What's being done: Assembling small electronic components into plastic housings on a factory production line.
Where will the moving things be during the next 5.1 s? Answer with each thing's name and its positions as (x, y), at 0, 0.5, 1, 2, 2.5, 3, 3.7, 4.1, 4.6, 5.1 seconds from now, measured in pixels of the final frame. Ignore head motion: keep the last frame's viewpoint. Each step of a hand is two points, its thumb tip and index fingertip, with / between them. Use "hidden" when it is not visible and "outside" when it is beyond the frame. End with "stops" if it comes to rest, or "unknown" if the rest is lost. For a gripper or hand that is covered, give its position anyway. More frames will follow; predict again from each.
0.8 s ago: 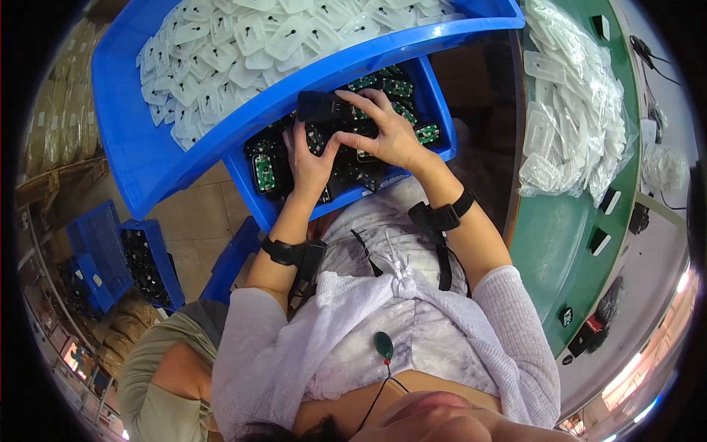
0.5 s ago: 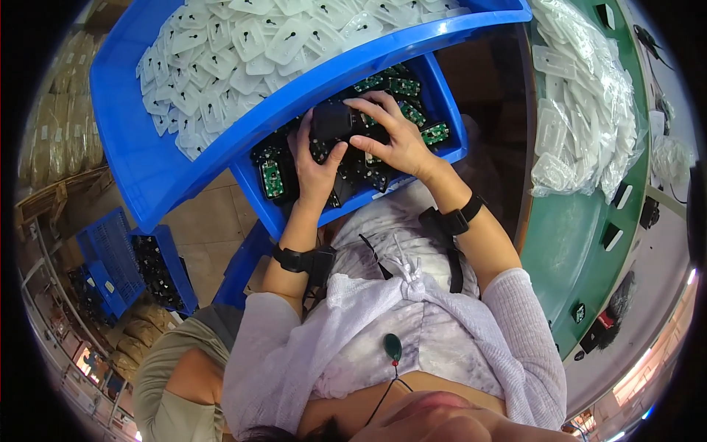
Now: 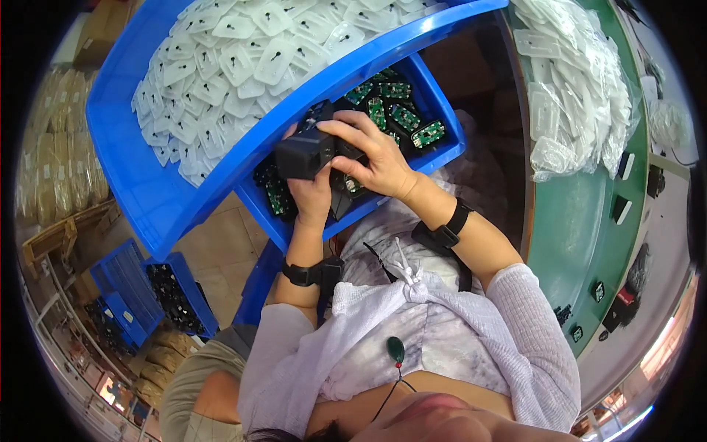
bunch of black plastic housings: (317, 149) (308, 178) (597, 219) (581, 257) (576, 273) stops
handful of white plastic covers: hidden hidden hidden hidden hidden hidden (391, 3) (391, 3) outside outside
left hand: (334, 156)/(297, 126) (350, 192)/(283, 130) (587, 233)/(610, 197) (581, 262)/(604, 237) (576, 274)/(592, 249) (573, 203)/(594, 162) (393, 34)/outside (395, 26)/outside (389, 10)/outside outside
right hand: (331, 167)/(324, 125) (345, 214)/(333, 162) (596, 254)/(619, 239) (584, 282)/(594, 263) (590, 291)/(598, 284) (625, 249)/(636, 232) (529, 124)/(527, 107) (555, 160)/(551, 149) (568, 196)/(564, 188) (594, 192)/(589, 185)

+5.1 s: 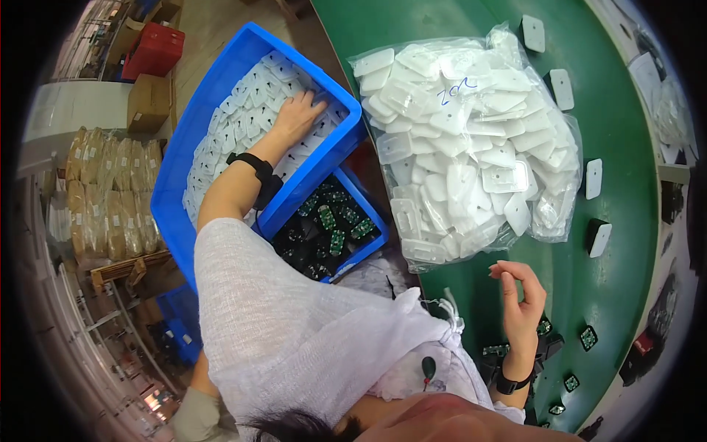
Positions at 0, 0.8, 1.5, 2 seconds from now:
handful of white plastic covers: (312, 108) (292, 114) (507, 284) (515, 277)
left hand: (311, 113)/(324, 102) (281, 127)/(288, 108) (484, 279)/(518, 278) (494, 271)/(537, 280)
right hand: (505, 271)/(500, 264) (529, 273)/(524, 263) (551, 301)/(540, 271) (526, 287)/(541, 273)

